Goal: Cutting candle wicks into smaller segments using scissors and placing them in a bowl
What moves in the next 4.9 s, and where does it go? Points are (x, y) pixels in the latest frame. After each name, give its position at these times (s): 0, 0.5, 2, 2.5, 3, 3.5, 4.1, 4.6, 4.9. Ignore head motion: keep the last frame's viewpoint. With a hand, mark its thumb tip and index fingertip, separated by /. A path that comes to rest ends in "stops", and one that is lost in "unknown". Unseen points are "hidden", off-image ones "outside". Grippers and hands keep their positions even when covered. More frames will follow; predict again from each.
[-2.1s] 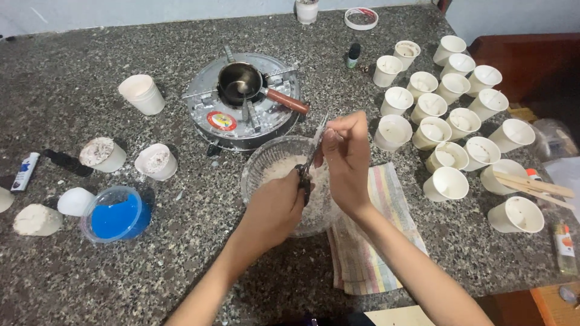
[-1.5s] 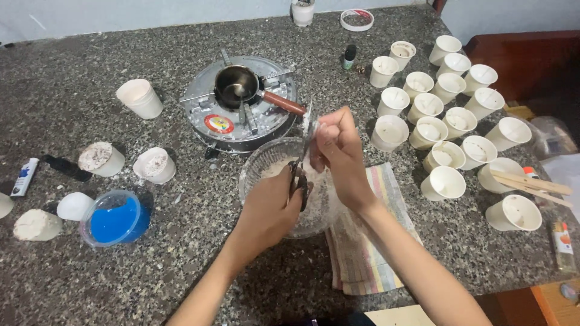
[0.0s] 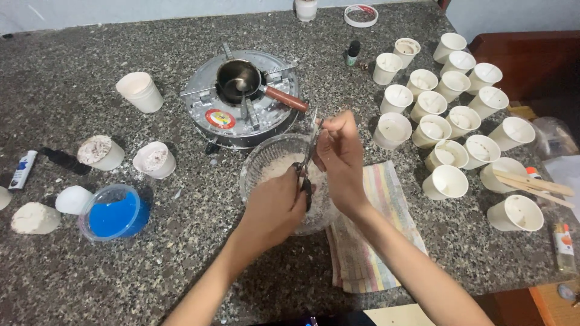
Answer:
white wax piece with wick: (320, 124) (321, 122) (330, 129) (327, 139) (327, 129) (332, 132) (332, 123) (338, 111) (337, 119)
left hand: (301, 189)/(296, 187) (300, 187)/(297, 186) (302, 191)/(286, 167) (296, 189)/(285, 170) (297, 186)/(283, 169) (293, 185)/(284, 171) (297, 181)/(300, 193) (307, 171)/(306, 198) (296, 182)/(291, 181)
right hand: (327, 131)/(325, 133) (329, 128)/(328, 131) (334, 130)/(325, 133) (332, 122)/(331, 130) (328, 123)/(330, 128) (331, 122)/(337, 125) (337, 115)/(330, 113) (339, 112)/(332, 105) (342, 113)/(331, 125)

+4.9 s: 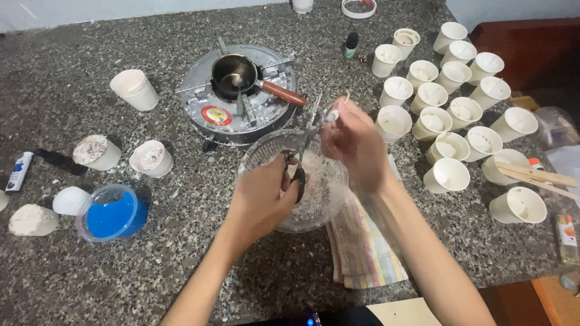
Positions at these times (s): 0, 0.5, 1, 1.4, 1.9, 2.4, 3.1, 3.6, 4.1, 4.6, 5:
white wax piece with wick: (334, 113) (334, 111) (324, 116) (318, 111) (319, 105) (315, 109) (316, 107) (323, 102) (303, 112) (313, 112) (314, 110)
left hand: (295, 178)/(290, 177) (295, 183)/(281, 163) (296, 181)/(294, 174) (294, 181)/(294, 173) (295, 183)/(295, 181) (295, 181)/(291, 171) (296, 182)/(292, 168) (293, 181)/(297, 169) (295, 178)/(291, 163) (295, 177)/(301, 172) (297, 176)/(308, 165)
right hand: (340, 107)/(328, 120) (338, 105)/(325, 118) (339, 100)/(331, 117) (327, 111)/(328, 119) (326, 114)/(325, 112) (320, 118)/(321, 114) (321, 118)/(323, 115) (329, 113)/(330, 108) (306, 127)/(306, 117) (314, 123)/(316, 112) (318, 120)/(320, 109)

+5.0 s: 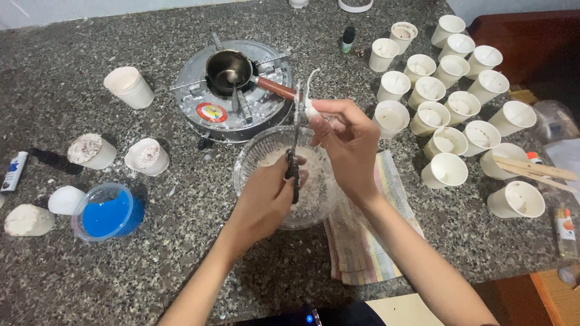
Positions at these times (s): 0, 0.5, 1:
right hand: (313, 116)/(315, 105) (299, 124)/(302, 112) (320, 111)/(314, 103)

